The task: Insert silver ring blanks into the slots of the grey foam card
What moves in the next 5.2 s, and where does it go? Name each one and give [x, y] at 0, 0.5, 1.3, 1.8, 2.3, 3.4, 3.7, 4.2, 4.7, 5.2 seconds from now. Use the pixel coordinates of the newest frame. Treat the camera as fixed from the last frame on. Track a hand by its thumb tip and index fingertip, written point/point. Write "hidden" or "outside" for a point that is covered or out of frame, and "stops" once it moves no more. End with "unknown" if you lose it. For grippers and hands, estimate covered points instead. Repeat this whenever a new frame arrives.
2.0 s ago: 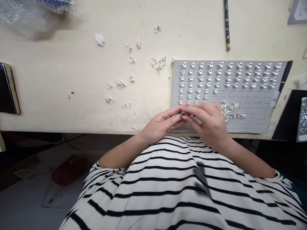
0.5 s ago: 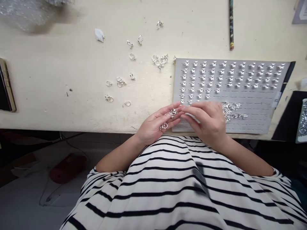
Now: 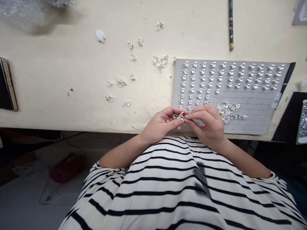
small bunch of silver ring blanks: [169, 120] [165, 119] [160, 117] [159, 117] [160, 117] [165, 121] [165, 123] [161, 122] [168, 126] [173, 130]
silver ring blank: hidden hidden [171, 114] [170, 113] [171, 113] [189, 115] stops
silver ring blank: hidden hidden hidden hidden hidden [174, 110] [174, 109] [170, 109] [181, 113] [192, 119]
left hand: [185, 120]/[188, 114] [181, 120]/[188, 116] [172, 116]/[169, 116] [171, 115]/[169, 114] [172, 114]/[170, 115] [171, 114]/[179, 104] [171, 112]/[181, 101] [166, 111]/[175, 100] [173, 111]/[188, 104] [186, 119]/[194, 112]
right hand: [187, 118]/[186, 119] [186, 121]/[184, 117] [187, 118]/[184, 116] [187, 115]/[181, 114] [187, 118]/[180, 116] [193, 118]/[188, 115] [191, 118]/[189, 114] [192, 116]/[190, 115] [194, 119]/[192, 116] [195, 121]/[190, 118]

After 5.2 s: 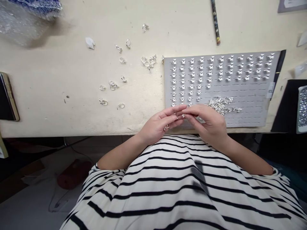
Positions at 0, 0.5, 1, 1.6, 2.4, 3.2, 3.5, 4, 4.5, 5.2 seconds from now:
pile of silver ring blanks: [220, 105] [220, 105] [220, 105] [212, 114] [216, 119] [208, 116] stops
small bunch of silver ring blanks: [166, 128] [162, 123] [163, 123] [176, 127] hidden hidden hidden hidden hidden hidden
silver ring blank: [183, 116] [190, 113] [189, 110] [192, 109] [192, 109] hidden hidden hidden hidden hidden
silver ring blank: hidden hidden hidden hidden hidden [227, 95] [232, 94] [240, 89] [220, 87] [219, 86]
left hand: [178, 116]/[186, 108] [172, 109]/[174, 110] [173, 110]/[175, 111] [188, 115]/[190, 118] [219, 106]/[230, 110] [219, 109]/[216, 115] [219, 110]/[217, 115] [222, 111]/[215, 116] [221, 110]/[215, 116] [220, 109]/[215, 116]
right hand: [187, 117]/[182, 114] [193, 112]/[189, 112] [191, 110]/[192, 110] [204, 112]/[208, 108] [208, 123]/[206, 123] [231, 96]/[225, 92] [236, 93]/[233, 95] [245, 93]/[241, 89] [224, 87]/[219, 89] [251, 94]/[245, 95]

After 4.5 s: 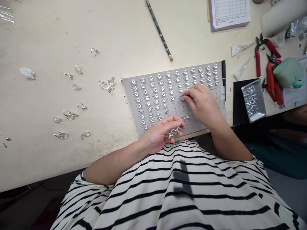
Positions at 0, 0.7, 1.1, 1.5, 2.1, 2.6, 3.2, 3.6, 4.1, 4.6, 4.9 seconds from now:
silver ring blank: [195, 103] [195, 103] [195, 103] [192, 99] [191, 101] [190, 98] [190, 95] stops
silver ring blank: hidden hidden hidden hidden hidden hidden [193, 107] [192, 105] [197, 95] stops
left hand: [184, 122]/[182, 127] [183, 120]/[182, 126] [183, 120]/[182, 126] [184, 120]/[182, 126] [183, 119]/[182, 126] [184, 120]/[182, 126] [183, 119]/[181, 126] [182, 119]/[181, 125] [182, 120]/[181, 126] [180, 117]/[185, 122] [180, 117]/[187, 122]
right hand: [185, 97]/[183, 99] [207, 101]/[203, 101] [201, 104]/[199, 104] [195, 98]/[195, 100] [198, 100]/[198, 102] [193, 98]/[189, 100] [193, 92]/[191, 94] [194, 106]/[192, 105] [199, 95]/[196, 97] [199, 114]/[196, 110] [201, 108]/[198, 109]

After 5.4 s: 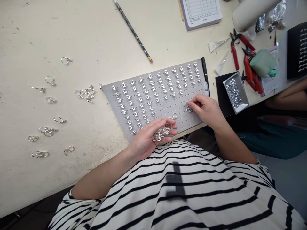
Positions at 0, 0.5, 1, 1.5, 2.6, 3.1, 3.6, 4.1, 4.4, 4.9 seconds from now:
silver ring blank: [188, 105] [188, 95] [187, 92] [186, 98] [194, 90] [196, 90] [195, 88] stops
silver ring blank: [189, 110] [189, 110] [189, 110] [189, 110] [189, 110] [189, 110] [189, 110] [189, 102] [192, 99] [194, 96]
right hand: [188, 103]/[192, 107] [190, 89]/[192, 88] [187, 88]/[188, 89] [193, 93]/[195, 90] [197, 90]/[199, 93] [198, 88]/[195, 90] [197, 88]/[198, 89] [192, 103]/[190, 103] [195, 101]/[192, 102] [196, 97]/[196, 97]

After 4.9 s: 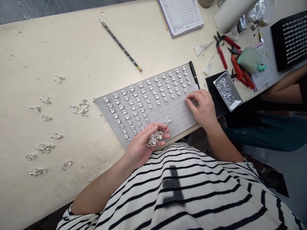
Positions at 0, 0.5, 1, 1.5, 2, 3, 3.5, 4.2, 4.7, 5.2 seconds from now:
pile of silver ring blanks: [155, 138] [155, 138] [158, 137] [157, 139] [151, 142] [143, 142] [140, 149] [133, 153] [144, 141] [147, 144]
silver ring blank: [186, 98] [190, 88] stops
silver ring blank: hidden hidden hidden [168, 132] [161, 131] [162, 118] [155, 113] [152, 112] stops
silver ring blank: hidden hidden hidden hidden hidden [159, 137] [159, 137] [149, 134] [156, 139] [161, 108]
left hand: [159, 125]/[165, 128] [158, 125]/[165, 127] [157, 124]/[168, 124] [159, 126]/[166, 124] [156, 130]/[160, 130] [154, 131]/[157, 130] [144, 136]/[153, 136] [136, 136]/[143, 145] [158, 137]/[158, 136] [157, 134]/[160, 133]
right hand: [188, 99]/[188, 99] [191, 88]/[191, 88] [174, 126]/[171, 116] [170, 134]/[162, 131] [165, 131]/[160, 130] [165, 120]/[162, 121] [159, 112]/[156, 117] [155, 134]/[151, 132] [162, 136]/[154, 139] [165, 107]/[163, 109]

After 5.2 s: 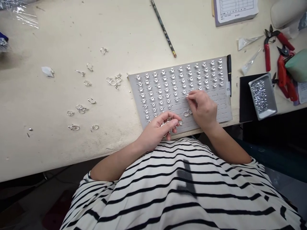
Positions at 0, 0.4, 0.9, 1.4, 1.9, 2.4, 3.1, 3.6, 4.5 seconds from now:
silver ring blank: [190, 112] [190, 112] [190, 111] [193, 103] [193, 95] stops
silver ring blank: [186, 114] [186, 114] [186, 114] [186, 114] [186, 114] [186, 114] [197, 104] [199, 101] [200, 93]
right hand: [189, 98]/[187, 99] [191, 101]/[186, 100] [192, 114]/[190, 112] [192, 105]/[196, 101] [195, 95]/[194, 98] [191, 95]/[195, 95] [197, 105]/[196, 107] [201, 104]/[204, 109] [201, 94]/[201, 93]

